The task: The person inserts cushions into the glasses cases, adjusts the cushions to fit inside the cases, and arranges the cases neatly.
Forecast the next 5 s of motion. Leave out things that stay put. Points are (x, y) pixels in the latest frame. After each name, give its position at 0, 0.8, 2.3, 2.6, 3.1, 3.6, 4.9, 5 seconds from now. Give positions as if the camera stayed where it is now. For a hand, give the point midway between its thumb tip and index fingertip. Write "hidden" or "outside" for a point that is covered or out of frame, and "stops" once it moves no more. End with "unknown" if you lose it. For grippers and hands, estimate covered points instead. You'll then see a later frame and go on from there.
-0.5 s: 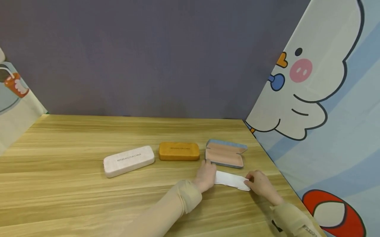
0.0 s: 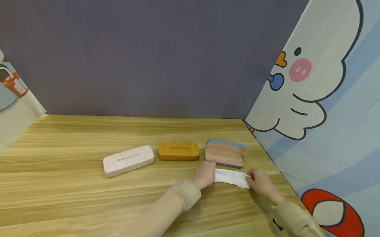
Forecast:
folded white cloth cushion: (232, 178) (228, 162) (226, 159) stops
left hand: (215, 170) (214, 156) (212, 154) (213, 155) (209, 154) (212, 149) (210, 142) (211, 143)
right hand: (249, 180) (247, 164) (244, 160) (243, 160) (241, 158) (241, 160) (246, 147) (246, 148)

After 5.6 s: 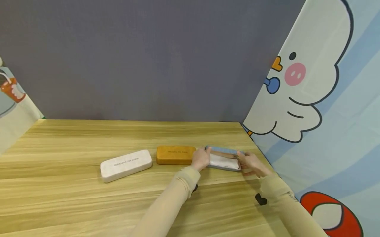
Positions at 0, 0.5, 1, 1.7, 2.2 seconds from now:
left hand: (209, 149) (209, 150) (209, 156) (208, 158) (207, 152)
right hand: (243, 154) (242, 158) (242, 162) (241, 163) (241, 159)

